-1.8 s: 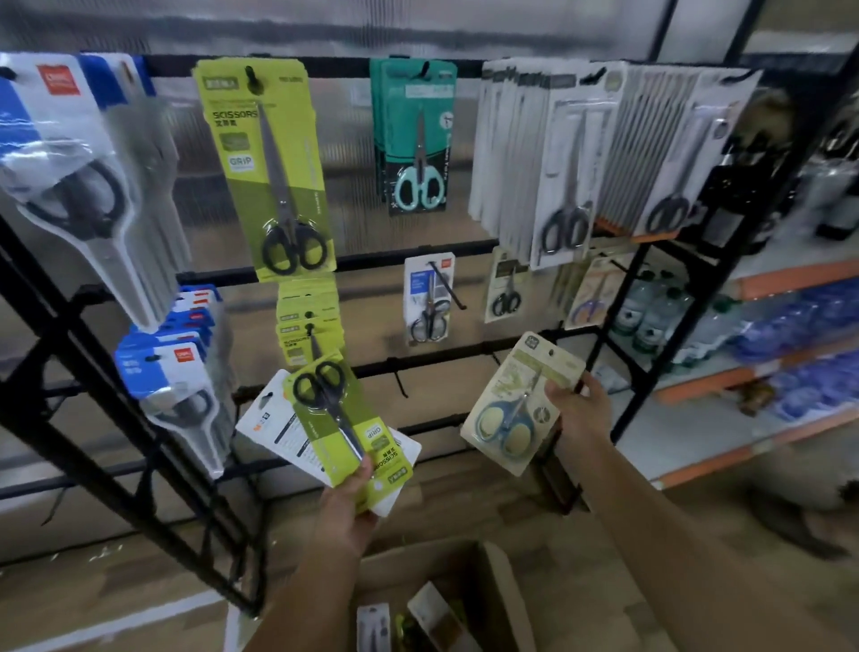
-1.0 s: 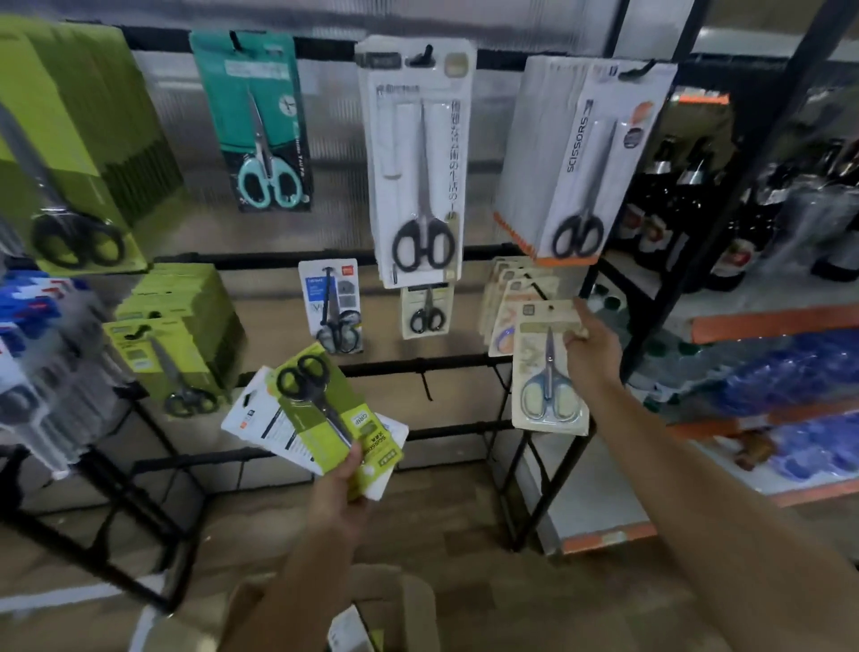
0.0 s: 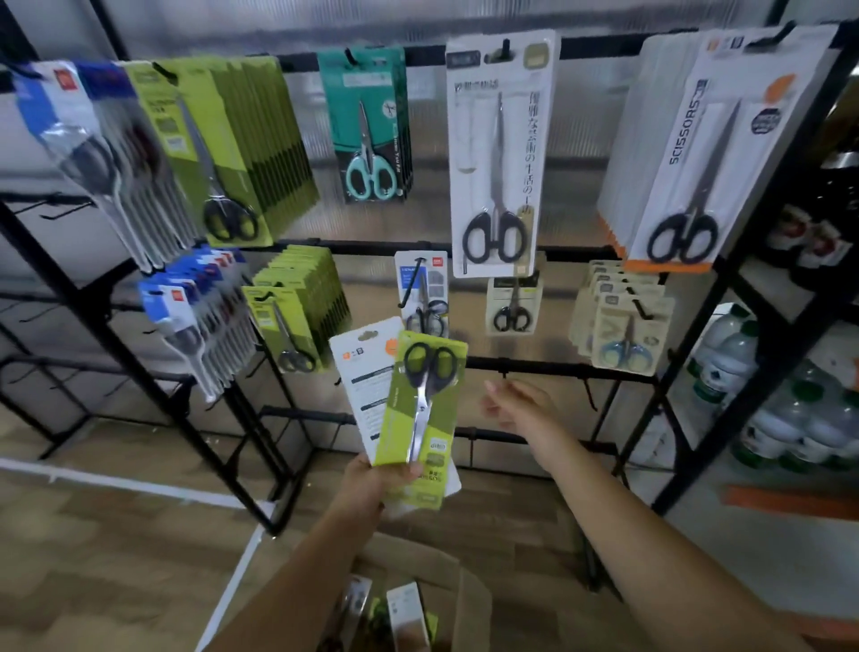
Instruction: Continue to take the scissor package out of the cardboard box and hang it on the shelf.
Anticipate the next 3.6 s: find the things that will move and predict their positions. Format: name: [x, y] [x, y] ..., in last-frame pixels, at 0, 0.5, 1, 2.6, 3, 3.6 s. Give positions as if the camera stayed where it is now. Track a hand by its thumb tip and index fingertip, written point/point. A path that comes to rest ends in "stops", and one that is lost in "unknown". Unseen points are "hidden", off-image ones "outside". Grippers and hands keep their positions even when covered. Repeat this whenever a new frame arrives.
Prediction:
lime green scissors pack: [420, 417] [410, 412] [307, 416] [296, 327] stops
white and orange scissors pack: [372, 383] [303, 406] [202, 382] [88, 402] [190, 321] [451, 249]
left hand: [425, 479]/[423, 455] [357, 453]/[349, 435] [272, 450]/[258, 439] [93, 422]/[123, 434] [160, 352]/[172, 347] [324, 239]/[341, 222]
right hand: [482, 384]/[480, 388] [449, 397]/[440, 394] [350, 425]/[374, 364] [124, 374]/[137, 333] [192, 295]/[211, 236] [457, 203]/[527, 117]

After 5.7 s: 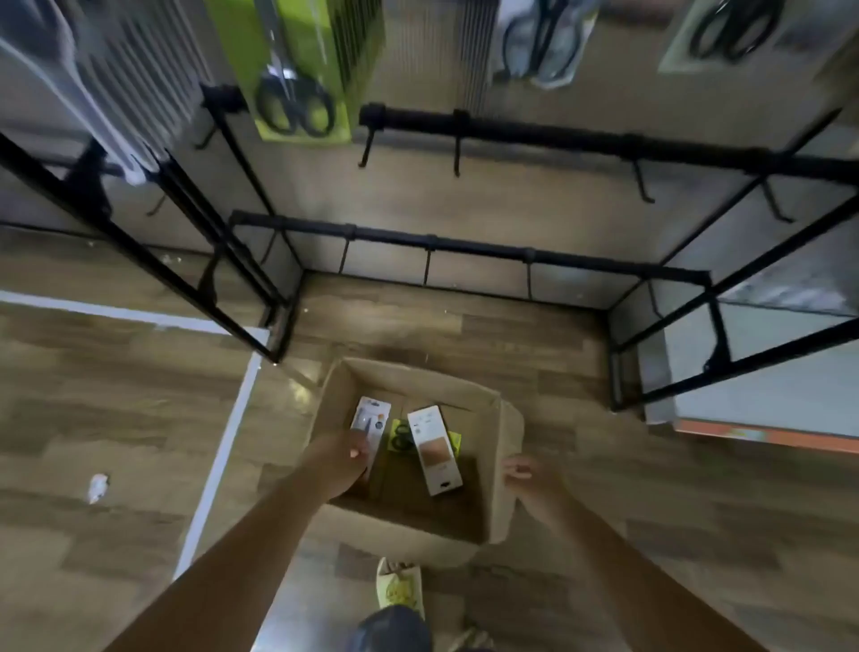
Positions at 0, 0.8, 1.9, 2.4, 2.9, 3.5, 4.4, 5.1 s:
white and orange scissors pack: [366, 433] [366, 442] [336, 373] outside outside outside outside outside
lime green scissors pack: [405, 437] [405, 437] [417, 327] outside outside hidden hidden hidden
white scissors pack with Japanese text: [435, 449] [433, 456] [502, 412] [597, 208] outside outside hidden hidden
left hand: [364, 450]/[367, 453] [366, 455]/[346, 434] [361, 386]/[359, 377] [331, 166]/[342, 158] outside unknown
right hand: [501, 482]/[500, 465] [423, 452]/[447, 421] [492, 421]/[493, 400] [573, 223]/[665, 14] unknown

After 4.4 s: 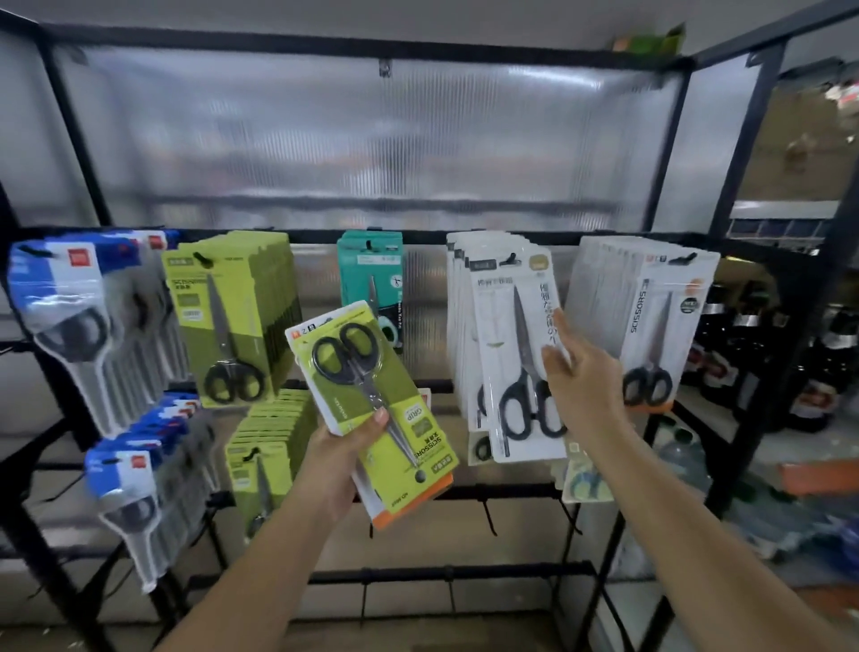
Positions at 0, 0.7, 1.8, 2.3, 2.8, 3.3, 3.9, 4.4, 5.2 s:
white and orange scissors pack: [372, 464] [337, 462] [67, 642] [5, 635] [125, 544] [418, 420] [685, 338] [686, 348] [693, 354]
lime green scissors pack: [380, 410] [356, 412] [231, 536] [252, 522] [259, 494] stops
white scissors pack with Japanese text: [521, 354] [504, 331] stops
left hand: [389, 416]/[388, 397] [317, 404]/[339, 397] [82, 625]/[90, 613] [24, 611]/[36, 604] [136, 525]/[141, 509] [412, 416]/[405, 397] [623, 365]/[613, 351] [634, 371]/[624, 362] [647, 377]/[636, 362]
right hand: [547, 345]/[559, 302] [421, 449]/[421, 438] [261, 500]/[268, 456] [264, 477]/[261, 443] [174, 559]/[174, 541] [465, 443]/[469, 384] [737, 339]/[738, 294] [724, 350]/[733, 306] [723, 355]/[733, 308]

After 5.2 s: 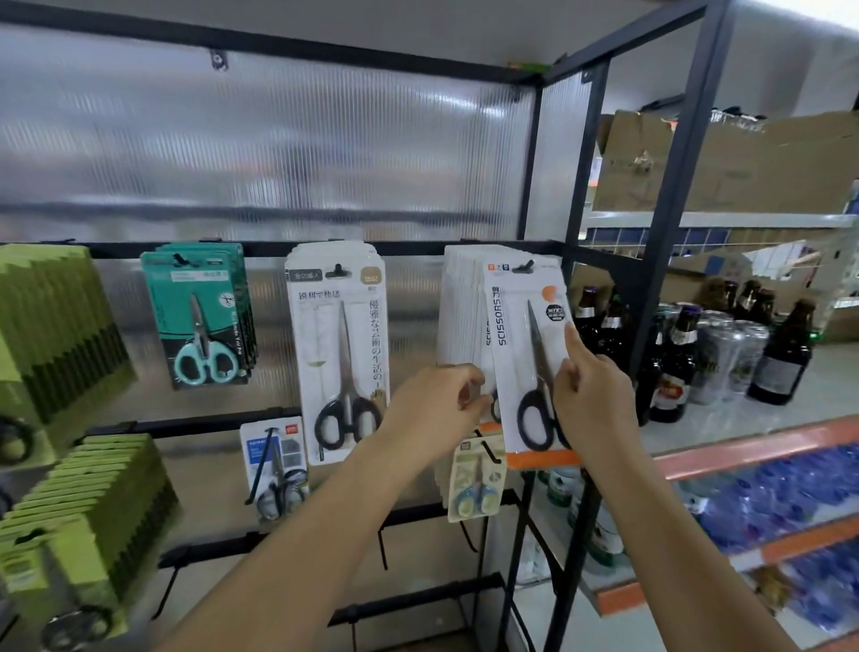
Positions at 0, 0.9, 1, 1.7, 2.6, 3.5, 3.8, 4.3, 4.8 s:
white and orange scissors pack: [536, 363] [519, 328] [519, 328] [519, 328] [519, 328] [519, 328] [516, 342] [510, 322] hidden
white scissors pack with Japanese text: [341, 360] [341, 360] [341, 360] [341, 360] [342, 354] [266, 353] stops
left hand: [491, 391]/[486, 376] [376, 389]/[385, 382] [325, 358]/[337, 348] [263, 216]/[310, 248] [308, 255]/[316, 231] [491, 281]/[472, 269] [504, 289]/[478, 271] [374, 323]/[375, 323] outside
right hand: [564, 362]/[572, 314] [456, 384]/[437, 357] [421, 367]/[409, 339] [407, 216]/[379, 258] [353, 273]/[347, 246] [576, 279]/[554, 287] [541, 287]/[545, 287] [433, 346]/[413, 326] [28, 356]/outside

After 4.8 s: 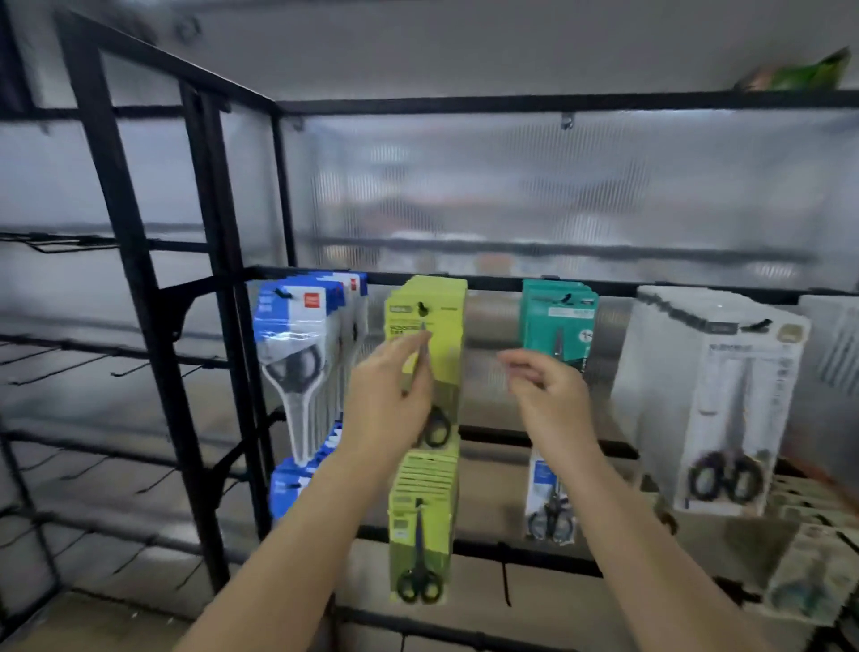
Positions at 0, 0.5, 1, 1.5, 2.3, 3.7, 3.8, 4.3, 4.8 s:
left hand: [419, 356]/[430, 332] [365, 268]/[413, 288] [387, 248]/[423, 280] [375, 259]/[424, 284] [401, 316]/[397, 295] [255, 401]/[275, 412] [262, 423]/[291, 438] [269, 461]/[303, 473] [330, 569]/[330, 576]
right hand: [506, 373]/[487, 354] [481, 270]/[447, 303] [485, 249]/[437, 290] [481, 257]/[428, 288] [427, 325]/[474, 291] [351, 427]/[349, 425] [351, 447]/[353, 457] [337, 466]/[308, 484] [398, 603]/[398, 600]

